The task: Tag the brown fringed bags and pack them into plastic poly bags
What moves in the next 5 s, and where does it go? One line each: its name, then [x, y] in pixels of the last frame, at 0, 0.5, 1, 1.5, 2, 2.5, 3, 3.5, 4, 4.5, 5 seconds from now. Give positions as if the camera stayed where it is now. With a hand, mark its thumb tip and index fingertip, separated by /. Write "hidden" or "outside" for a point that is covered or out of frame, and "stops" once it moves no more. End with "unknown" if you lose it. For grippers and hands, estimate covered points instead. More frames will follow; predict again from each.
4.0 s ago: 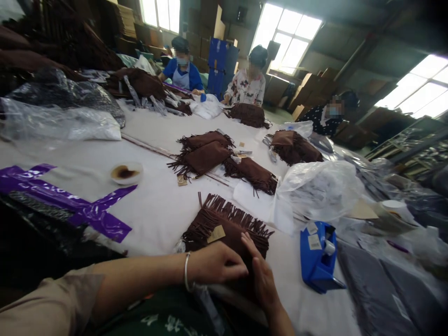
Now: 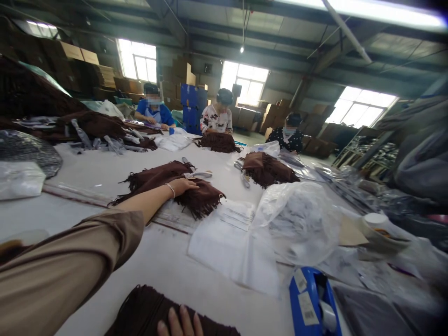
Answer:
folded brown fringed fabric with tag: hidden hidden [183, 323] outside [169, 327] stops
translucent poly bag: [234, 245] [234, 245] [229, 229] [221, 228] [220, 227] [228, 219] [217, 230] [226, 230] [241, 222] [243, 224] [264, 218]
brown fringed fabric bundle: [200, 197] [177, 199] [177, 199] [177, 199] [177, 199] [177, 199] [177, 199] [177, 199] [177, 196] [190, 203] [177, 204]
left hand: [185, 188]/[198, 189] [214, 246]/[223, 241] [217, 259]/[222, 252] [215, 242]/[214, 242] [221, 237]/[221, 234] [219, 180]/[222, 183] [208, 198]/[206, 204] [199, 218]/[202, 210] [182, 199]/[182, 199] [205, 219]/[206, 217] [207, 238]/[218, 236]

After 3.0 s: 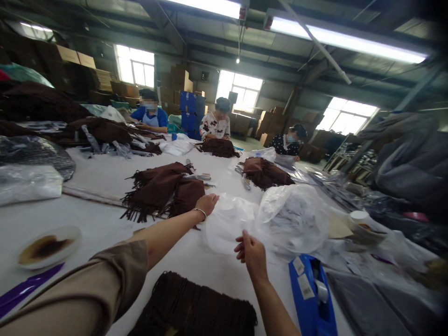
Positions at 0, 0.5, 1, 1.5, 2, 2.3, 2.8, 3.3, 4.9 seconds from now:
translucent poly bag: [231, 224] [236, 225] [247, 219] [249, 220] [267, 214] [277, 222] [263, 271] [257, 279] [213, 298]
brown fringed fabric bundle: [188, 197] [188, 197] [190, 197] [203, 202] [192, 206] stops
left hand: [219, 198]/[217, 203] [211, 216]/[213, 209] [194, 200]/[194, 200] [215, 217]/[215, 216] [218, 233]/[227, 232] [260, 237]/[252, 200] [212, 236]/[215, 206] [223, 225]/[227, 222] [170, 271]/[175, 273]
right hand: [242, 232]/[237, 239] [248, 233]/[243, 237] [248, 239]/[244, 244] [247, 240]/[243, 245] [274, 226]/[268, 229] [262, 230]/[258, 226] [253, 260]/[252, 249] [246, 276]/[245, 273] [251, 335]/[253, 324]

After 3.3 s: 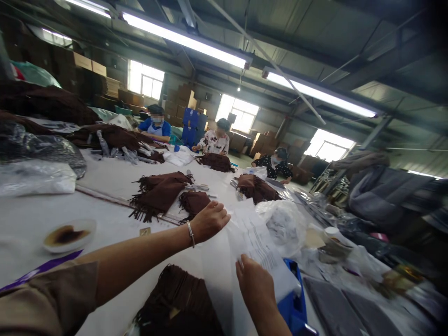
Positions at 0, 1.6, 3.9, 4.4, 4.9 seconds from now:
folded brown fringed fabric with tag: [178, 303] [178, 303] [178, 303] [214, 290] [212, 286]
translucent poly bag: [249, 257] [216, 295] [211, 313] [209, 317] [205, 313]
left hand: [227, 219]/[229, 219] [178, 258]/[180, 263] outside/[179, 308] outside [158, 333]/[185, 311]
right hand: [240, 262]/[238, 260] [240, 316]/[241, 311] unknown

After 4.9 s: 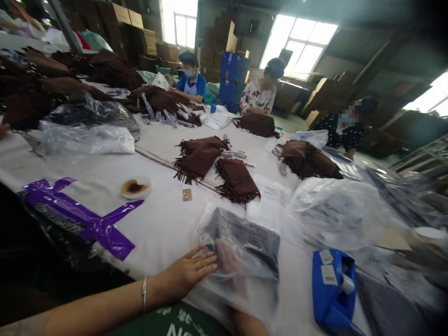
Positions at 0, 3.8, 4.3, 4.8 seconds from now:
folded brown fringed fabric with tag: [244, 247] [239, 238] stops
translucent poly bag: [237, 263] [230, 240] [230, 240] [233, 258]
small white packet: hidden hidden [320, 208] [330, 222]
right hand: [218, 264]/[216, 244] [316, 205]/[318, 206] [317, 206]/[317, 209] [337, 221]/[335, 220]

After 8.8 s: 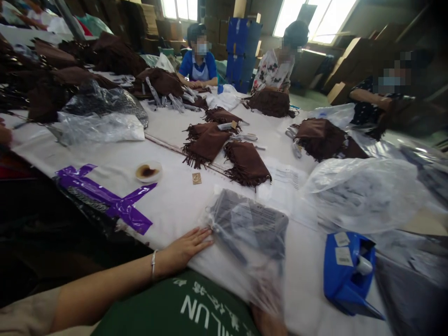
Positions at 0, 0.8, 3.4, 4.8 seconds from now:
translucent poly bag: [245, 245] [247, 238] [249, 241] [250, 235]
left hand: [193, 254]/[214, 242] [185, 253]/[212, 250] [266, 302]/[272, 298] [190, 258]/[214, 242]
right hand: [250, 285]/[250, 271] [286, 298]/[269, 278] [291, 307]/[297, 288] [288, 295]/[279, 280]

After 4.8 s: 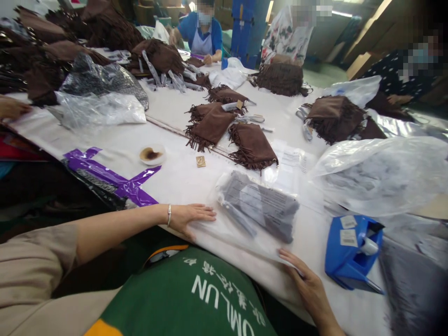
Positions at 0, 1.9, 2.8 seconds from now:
folded brown fringed fabric with tag: [260, 205] [258, 220] [257, 219]
left hand: [195, 235]/[218, 221] [247, 216]/[240, 214] [245, 217]/[240, 213]
right hand: [289, 270]/[281, 257] [393, 284]/[376, 275] [375, 297]/[403, 304]

